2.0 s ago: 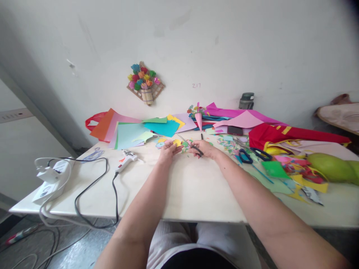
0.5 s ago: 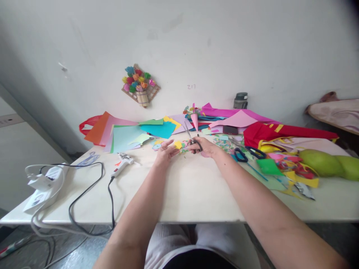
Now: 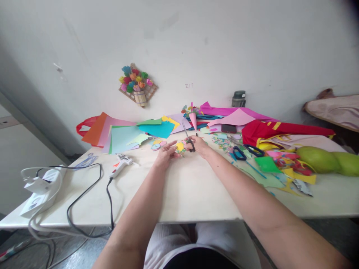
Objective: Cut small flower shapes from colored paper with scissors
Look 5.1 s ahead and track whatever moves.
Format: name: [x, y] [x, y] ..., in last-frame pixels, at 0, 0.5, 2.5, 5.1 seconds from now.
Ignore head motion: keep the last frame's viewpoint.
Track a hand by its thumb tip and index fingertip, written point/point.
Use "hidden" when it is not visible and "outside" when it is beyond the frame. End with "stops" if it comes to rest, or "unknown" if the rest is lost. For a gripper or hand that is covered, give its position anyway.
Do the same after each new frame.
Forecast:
round pink paper piece: hidden hidden [205, 153] [184, 148]
left hand: [177, 147]/[177, 141] [173, 144]/[175, 143] [179, 152]/[179, 152] [183, 148]/[180, 152]

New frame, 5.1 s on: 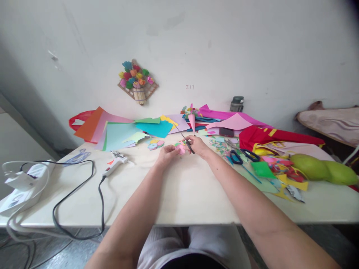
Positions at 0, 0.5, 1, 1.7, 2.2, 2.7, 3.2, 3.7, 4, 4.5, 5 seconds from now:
black-handled scissors: [187, 143] [189, 145] [187, 149] stops
round pink paper piece: [182, 149] [174, 144] [170, 143] stops
left hand: [181, 149]/[178, 152] [176, 145]/[174, 146] [173, 145]/[170, 144] [174, 145]/[173, 145] stops
right hand: [182, 148]/[182, 142] [181, 149]/[183, 147] [181, 154]/[184, 153] stops

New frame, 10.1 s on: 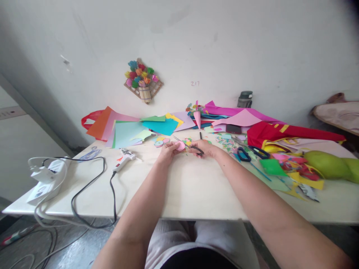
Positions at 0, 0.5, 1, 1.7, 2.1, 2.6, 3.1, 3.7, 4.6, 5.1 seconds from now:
black-handled scissors: [192, 147] [192, 146] [192, 147] [192, 147] [192, 147] [192, 147] [192, 140] [192, 140] [189, 145] [187, 145]
round pink paper piece: [181, 146] [180, 146] [177, 145] [176, 144] [176, 145] [175, 145] [181, 148] [184, 148] [174, 139] [174, 139]
right hand: [186, 153]/[191, 153] [186, 153]/[192, 152] [187, 153]/[191, 152] [187, 153]/[191, 152] [188, 153]/[191, 152] [188, 152]/[192, 152] [188, 148]/[189, 143] [189, 145]/[188, 139] [183, 148]/[188, 150] [181, 147]/[185, 151]

